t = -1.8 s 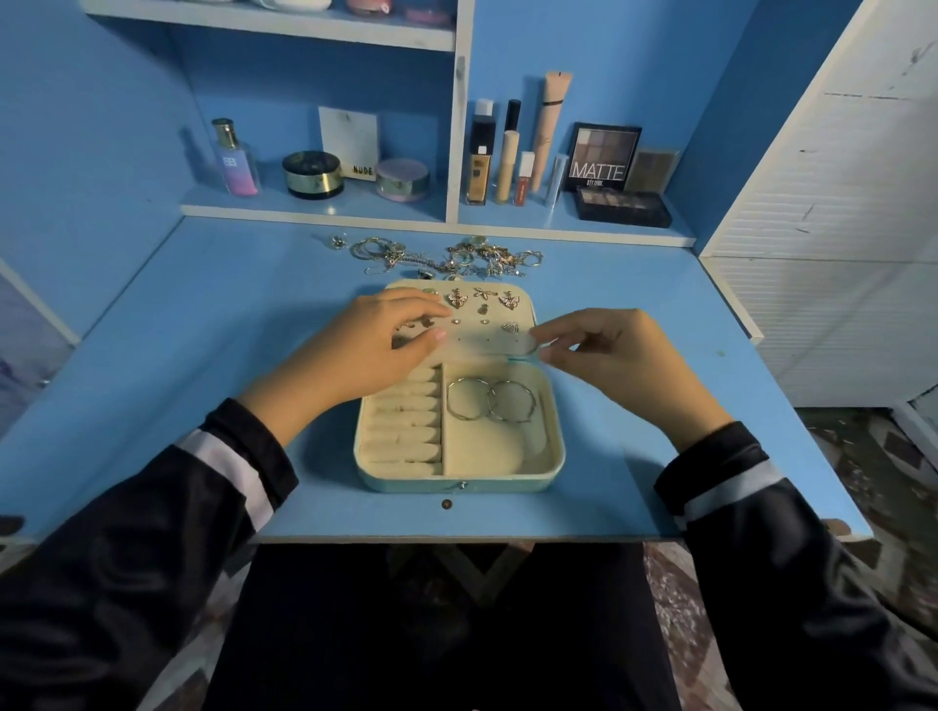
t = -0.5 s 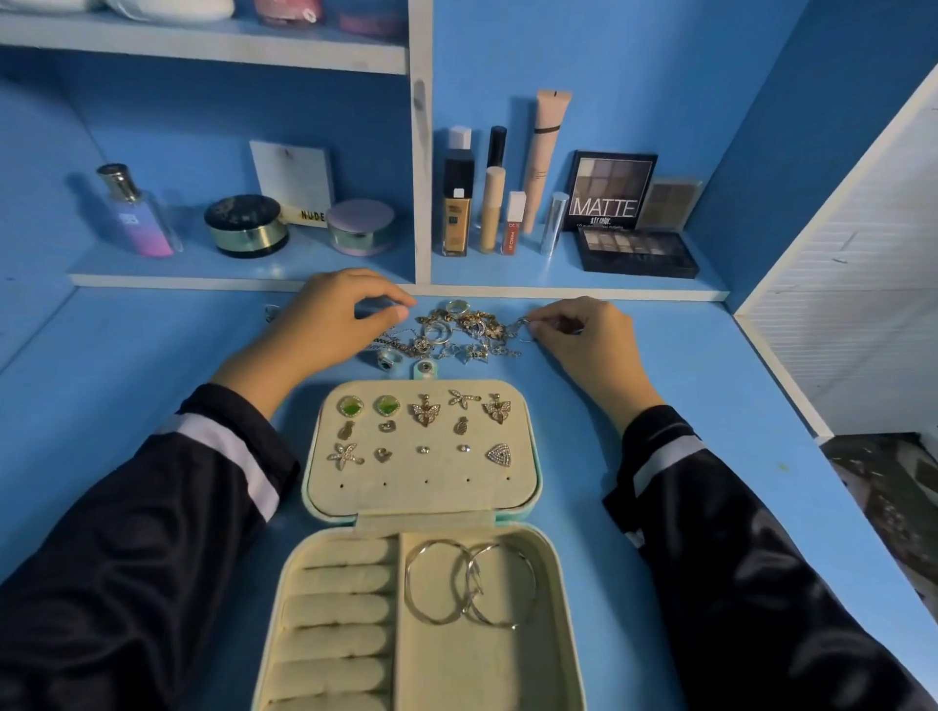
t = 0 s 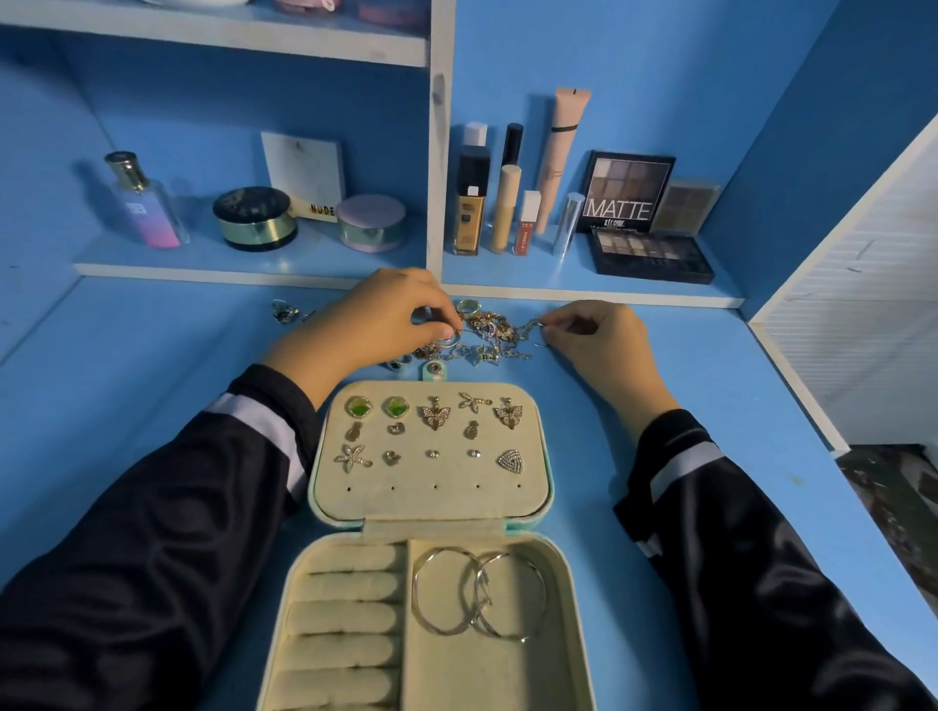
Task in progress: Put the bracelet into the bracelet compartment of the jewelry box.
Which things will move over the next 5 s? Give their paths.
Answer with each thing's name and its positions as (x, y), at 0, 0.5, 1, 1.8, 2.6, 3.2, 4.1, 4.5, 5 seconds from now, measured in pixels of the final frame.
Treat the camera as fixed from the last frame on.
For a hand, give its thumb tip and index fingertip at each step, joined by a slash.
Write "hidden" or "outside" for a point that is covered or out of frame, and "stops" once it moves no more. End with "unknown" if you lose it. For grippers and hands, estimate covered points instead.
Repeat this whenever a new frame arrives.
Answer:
small silver hoop bracelet: (444, 339) (442, 331) (439, 312) (460, 419) (440, 639) stops
small silver hoop bracelet: (529, 330) (532, 332) (538, 327) (559, 346) (546, 515) (521, 607) (539, 640) stops
left hand: (449, 329)/(462, 323) (446, 320)/(452, 318) (440, 308)/(446, 299) (455, 410)/(459, 395) (461, 625)/(478, 628) (422, 516)/(441, 486) (361, 415)/(377, 391) (312, 320)/(320, 310) (330, 326)/(340, 317)
right hand: (550, 327)/(542, 320) (550, 328)/(546, 329) (558, 318)/(552, 322) (579, 347)/(578, 340) (581, 536)/(570, 529) (523, 611)/(499, 617) (529, 483)/(506, 458) (484, 332)/(473, 325) (494, 307)/(478, 307)

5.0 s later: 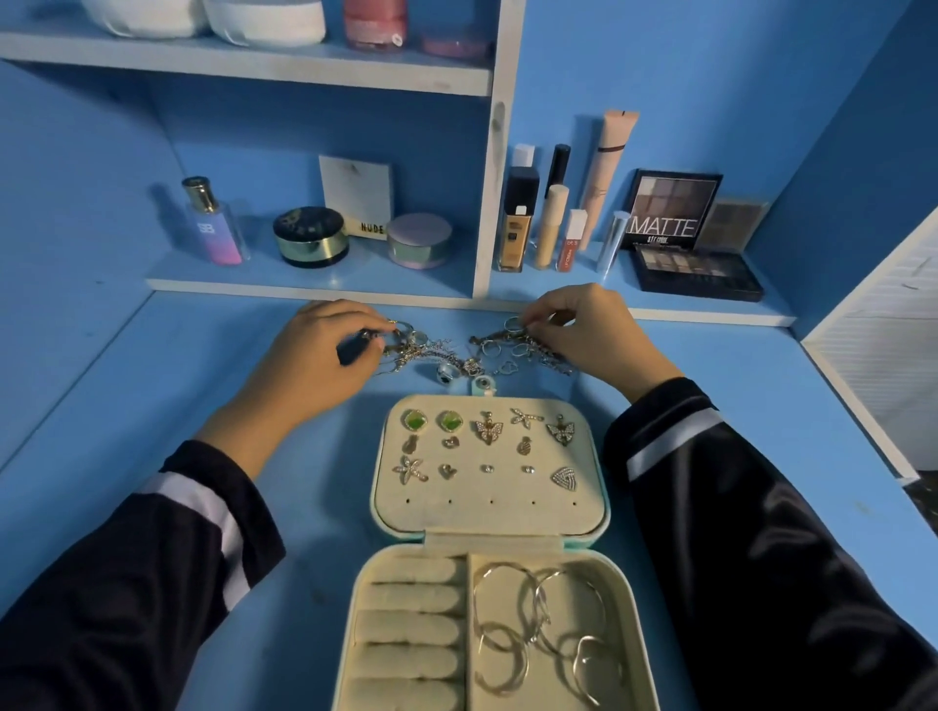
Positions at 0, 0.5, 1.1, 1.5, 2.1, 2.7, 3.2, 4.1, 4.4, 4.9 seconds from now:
gold open bangle bracelet: (396, 340) (396, 340) (402, 342) (397, 345) (396, 353) (391, 340) (395, 322) (463, 438) (516, 637) outside
thin open bangle bracelet: hidden hidden hidden hidden (448, 347) (456, 333) (460, 310) (553, 368) (596, 436) (613, 507)
left hand: (382, 340)/(389, 332) (387, 347)/(394, 336) (385, 340)/(388, 335) (380, 338)/(382, 327) (383, 337)/(392, 339) (381, 319)/(385, 317) (384, 311)/(390, 304) (441, 411)/(451, 400) (535, 615)/(554, 614) (542, 708)/(560, 710)
right hand: (539, 323)/(523, 323) (449, 346)/(437, 338) (437, 332)/(415, 324) (432, 334)/(411, 330) (445, 332)/(435, 335) (453, 311)/(442, 315) (463, 286)/(455, 286) (579, 354)/(571, 351) (627, 425)/(616, 420) (649, 497)/(636, 495)

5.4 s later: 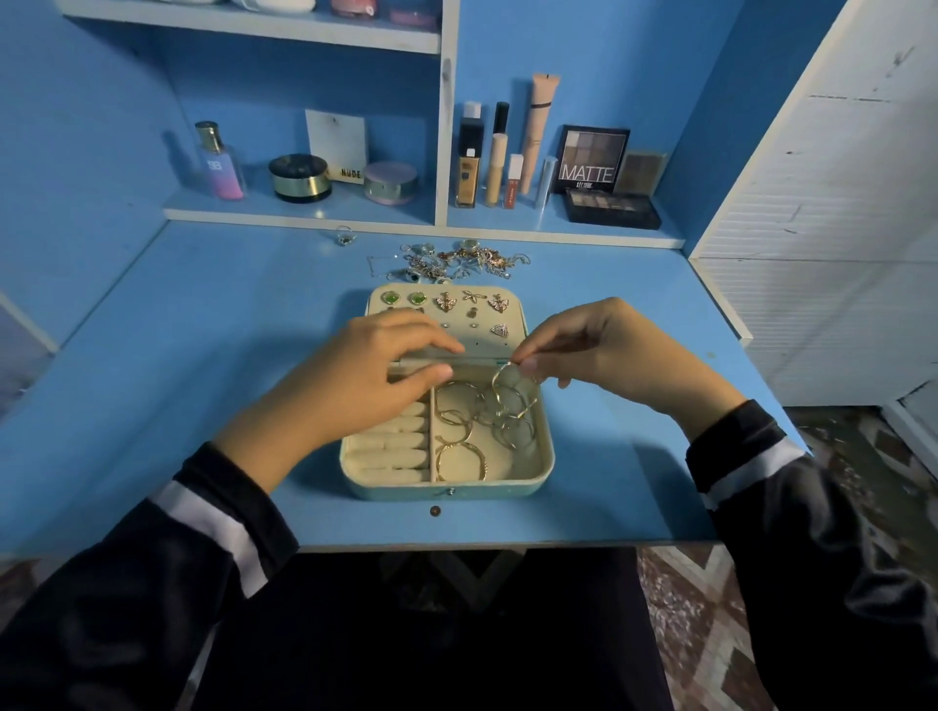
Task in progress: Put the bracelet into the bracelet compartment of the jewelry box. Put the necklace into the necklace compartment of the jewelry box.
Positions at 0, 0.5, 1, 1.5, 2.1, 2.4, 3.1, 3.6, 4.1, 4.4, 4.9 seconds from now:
thin open bangle bracelet: (514, 387) (507, 451) (513, 453) (513, 452) (513, 452) (513, 452) (513, 452) (513, 452) (513, 452) (513, 452) hidden
cream earring panel of the jewelry box: (446, 323) (446, 323) (446, 323) (446, 323) (446, 323) (446, 323) (445, 315) (449, 302) (447, 349) (446, 379) (450, 401)
left hand: (447, 368)/(462, 348) (426, 358)/(437, 328) (426, 356)/(439, 329) (391, 274)/(401, 268) (388, 254)/(400, 254) (393, 266)/(405, 264) (386, 268)/(405, 262) (375, 258)/(397, 228) (342, 307)/(405, 297) (344, 347)/(384, 316) (367, 402)/(384, 350)
right hand: (525, 366)/(518, 362) (498, 425)/(482, 420) (500, 431)/(482, 420) (524, 285)/(517, 277) (502, 259)/(496, 256) (497, 275)/(491, 274) (508, 271)/(494, 268) (545, 270)/(534, 236) (550, 333)/(522, 305) (544, 385)/(525, 341) (531, 431)/(525, 365)

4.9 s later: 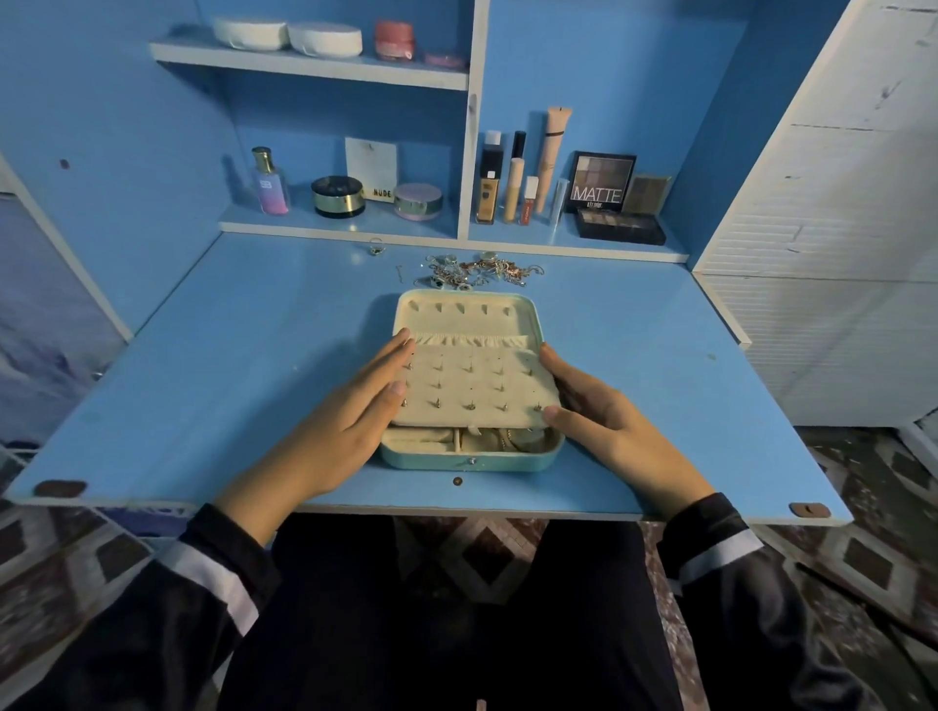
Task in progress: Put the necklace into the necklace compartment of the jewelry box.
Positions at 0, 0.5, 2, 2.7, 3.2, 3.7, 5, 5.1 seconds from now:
silver pendant necklace: hidden hidden (505, 262) (492, 222) (506, 206) (501, 205) (481, 219) (476, 217)
left hand: (400, 384)/(414, 341) (403, 299)/(417, 283) (430, 255)/(438, 248) (497, 203)/(496, 196) (509, 196)/(508, 187) (510, 191)/(505, 184) (477, 184)/(478, 183) (477, 182)/(477, 181)
right hand: (544, 413)/(539, 357) (559, 308)/(549, 300) (524, 254)/(520, 258) (509, 183)/(507, 189) (522, 153)/(520, 158) (515, 168)/(513, 171) (503, 198)/(502, 200) (499, 200)/(497, 201)

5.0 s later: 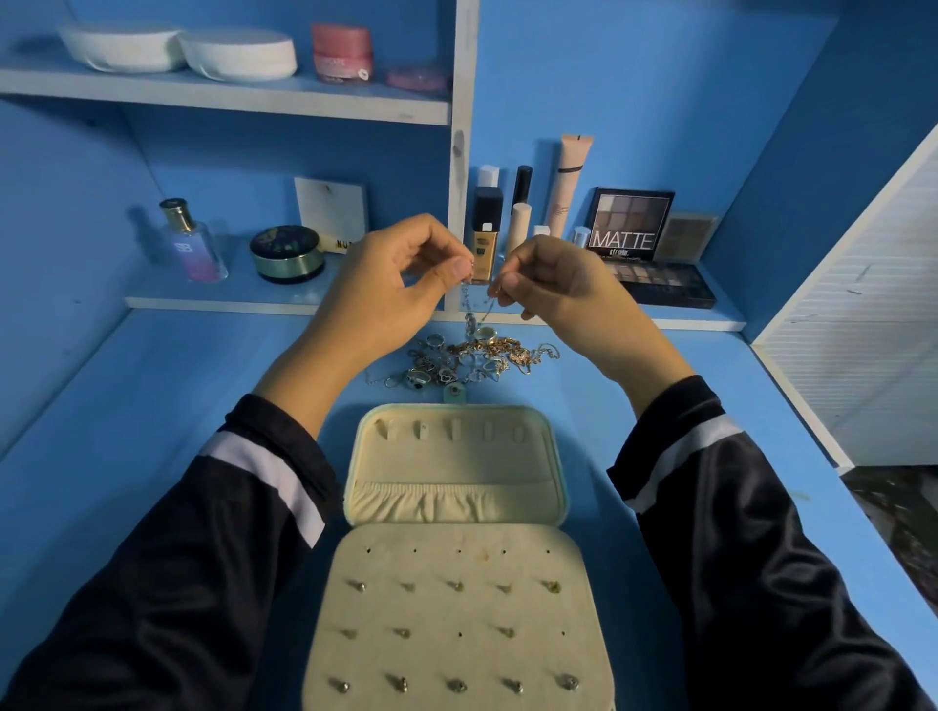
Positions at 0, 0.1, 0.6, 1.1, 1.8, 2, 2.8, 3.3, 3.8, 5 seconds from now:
silver pendant necklace: (473, 311) (467, 309) (464, 299) (439, 292) (437, 310) (467, 325) (474, 431) (466, 463) (454, 491) (447, 467)
left hand: (467, 264)/(468, 264) (467, 262)/(467, 260) (456, 245)/(456, 242) (449, 258)/(453, 256) (432, 263)/(435, 265) (440, 292)/(445, 297) (483, 349)/(479, 342) (467, 361)/(460, 365) (448, 401)/(442, 406) (483, 422)/(485, 417)
right hand: (505, 279)/(504, 283) (500, 281)/(497, 283) (461, 292)/(477, 282) (496, 278)/(505, 268) (512, 310)/(508, 304) (520, 283)/(517, 275) (516, 331)/(509, 319) (554, 423)/(552, 417) (603, 395)/(603, 395) (545, 410)/(539, 406)

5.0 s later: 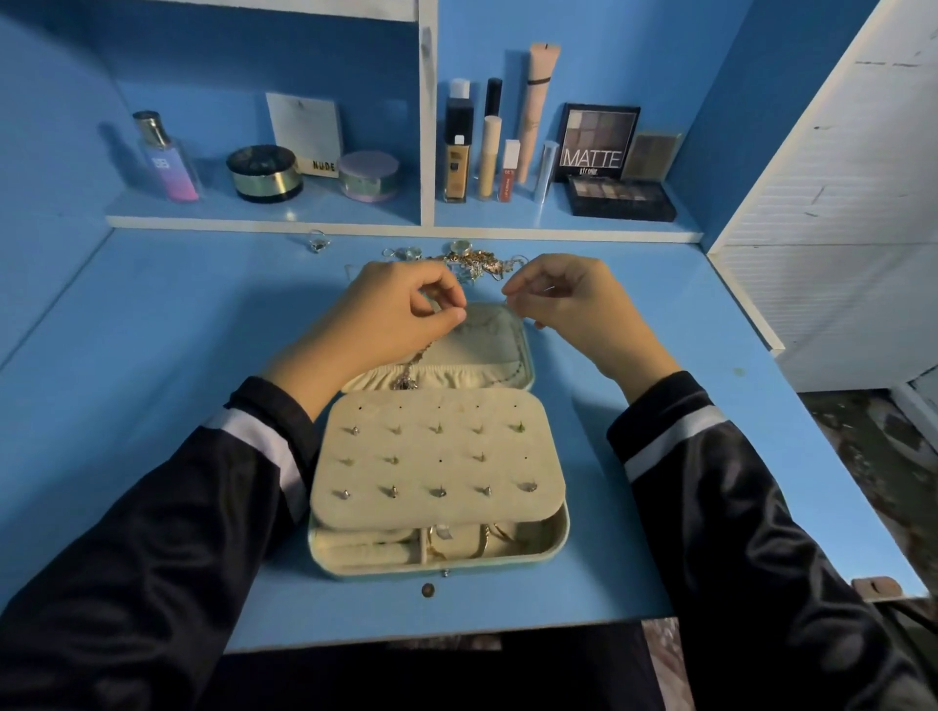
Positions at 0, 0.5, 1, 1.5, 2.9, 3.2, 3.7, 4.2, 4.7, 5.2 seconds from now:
silver pendant necklace: (428, 353) (437, 347) (437, 349) (431, 357) (463, 353) (461, 353) (463, 352) (464, 354) (450, 346) (444, 343)
left hand: (458, 313)/(460, 307) (489, 311)/(489, 289) (483, 313)/(489, 299) (489, 315)/(490, 303) (485, 313)/(489, 303) (484, 310)/(489, 304) (480, 311)/(480, 311) (477, 323)/(480, 322) (426, 379)/(446, 364) (414, 394)/(437, 379)
right hand: (514, 300)/(508, 295) (503, 292)/(502, 285) (504, 297)/(501, 287) (503, 297)/(499, 285) (521, 311)/(498, 309) (520, 310)/(496, 308) (519, 312)/(512, 318) (508, 321)/(503, 328) (485, 370)/(475, 359) (492, 382)/(481, 381)

